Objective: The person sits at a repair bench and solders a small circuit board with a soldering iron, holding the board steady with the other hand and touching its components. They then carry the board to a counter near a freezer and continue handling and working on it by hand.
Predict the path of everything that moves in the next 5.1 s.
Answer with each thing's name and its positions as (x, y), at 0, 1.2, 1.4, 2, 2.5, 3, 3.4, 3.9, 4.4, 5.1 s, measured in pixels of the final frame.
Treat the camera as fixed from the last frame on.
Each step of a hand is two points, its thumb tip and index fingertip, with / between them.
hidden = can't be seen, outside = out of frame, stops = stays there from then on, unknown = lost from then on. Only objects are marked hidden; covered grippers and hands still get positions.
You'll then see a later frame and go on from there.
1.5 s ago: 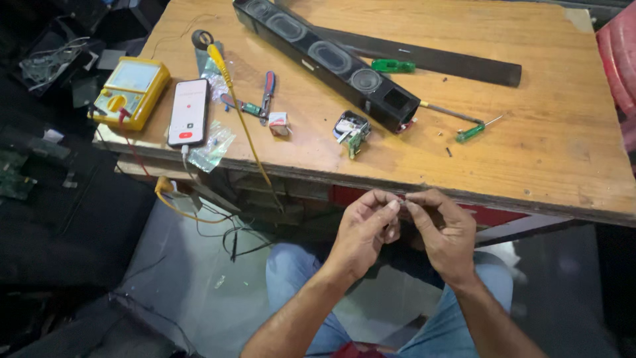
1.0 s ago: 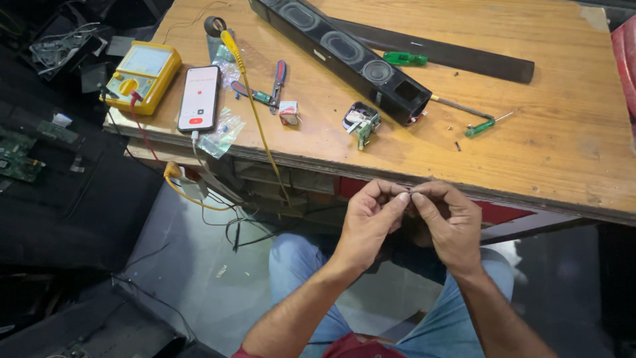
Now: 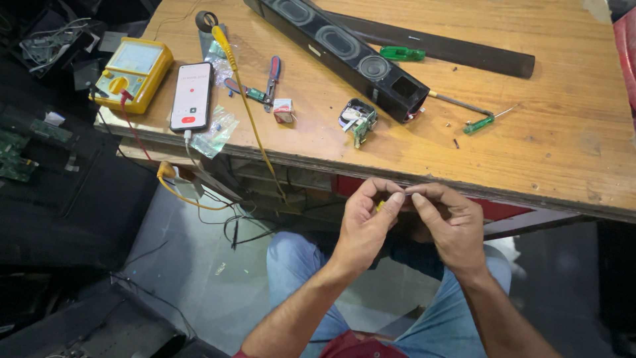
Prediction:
small circuit board with wires: (401, 198) (406, 126) (407, 126) (406, 129) (406, 129) stops
left hand: (399, 198)/(399, 194) (406, 117)/(407, 116) (403, 118)/(405, 117) (406, 122)/(408, 120) (406, 123)/(408, 120) (407, 125)/(409, 120) (406, 125)/(409, 120) (407, 125)/(411, 121) stops
right hand: (419, 199)/(411, 192) (417, 119)/(412, 119) (424, 117)/(414, 119) (416, 124)/(414, 123) (420, 127)/(413, 123) (419, 126)/(414, 122) (425, 121)/(417, 122) (424, 126)/(425, 113) (421, 128)/(426, 114) (426, 126)/(426, 115)

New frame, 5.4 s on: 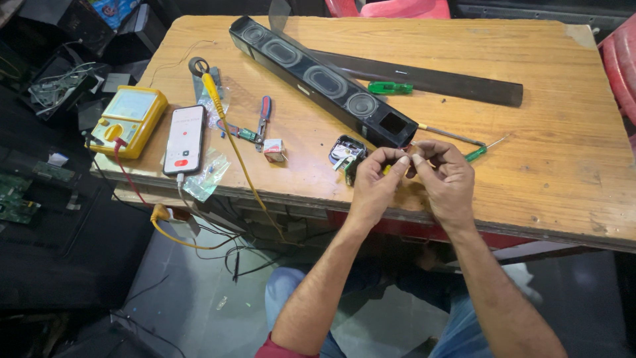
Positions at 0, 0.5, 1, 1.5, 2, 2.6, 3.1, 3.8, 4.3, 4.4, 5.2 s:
small circuit board with wires: (405, 163) (406, 162) (405, 163) (402, 166) (392, 162) (400, 173) (404, 170) (409, 159) (415, 156) (440, 148) outside
left hand: (407, 160)/(409, 157) (402, 158)/(406, 156) (400, 158)/(403, 157) (397, 158)/(399, 156) (386, 160)/(387, 156) (397, 159)/(398, 155) (397, 162)/(399, 159) (404, 148)/(409, 144) (410, 150)/(418, 142) (436, 129)/(445, 124) outside
right hand: (417, 157)/(419, 145) (422, 159)/(419, 148) (416, 161)/(411, 153) (407, 161)/(406, 159) (405, 157)/(404, 160) (439, 151)/(423, 165) (415, 157)/(411, 159) (424, 137)/(418, 141) (443, 131)/(422, 138) (469, 119)/(444, 125) outside

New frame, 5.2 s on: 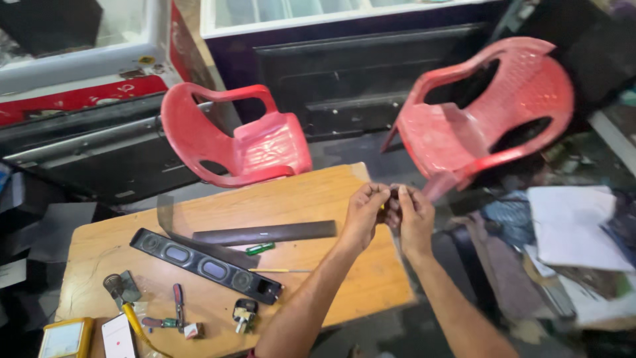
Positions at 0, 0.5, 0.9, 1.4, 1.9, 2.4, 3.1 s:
small circuit board with wires: (389, 204) (490, 145) (554, 128) (533, 81) (507, 51) (501, 38) (537, 15)
left hand: (385, 191)/(388, 192) (489, 130)/(489, 133) (549, 114)/(545, 116) (535, 69)/(534, 72) (513, 43)/(510, 48) (506, 30)/(504, 34) (542, 8)/(542, 10)
right hand: (404, 189)/(394, 189) (504, 135)/(498, 136) (577, 106)/(568, 111) (550, 59)/(544, 63) (523, 37)/(517, 40) (514, 28)/(509, 31) (543, 10)/(544, 11)

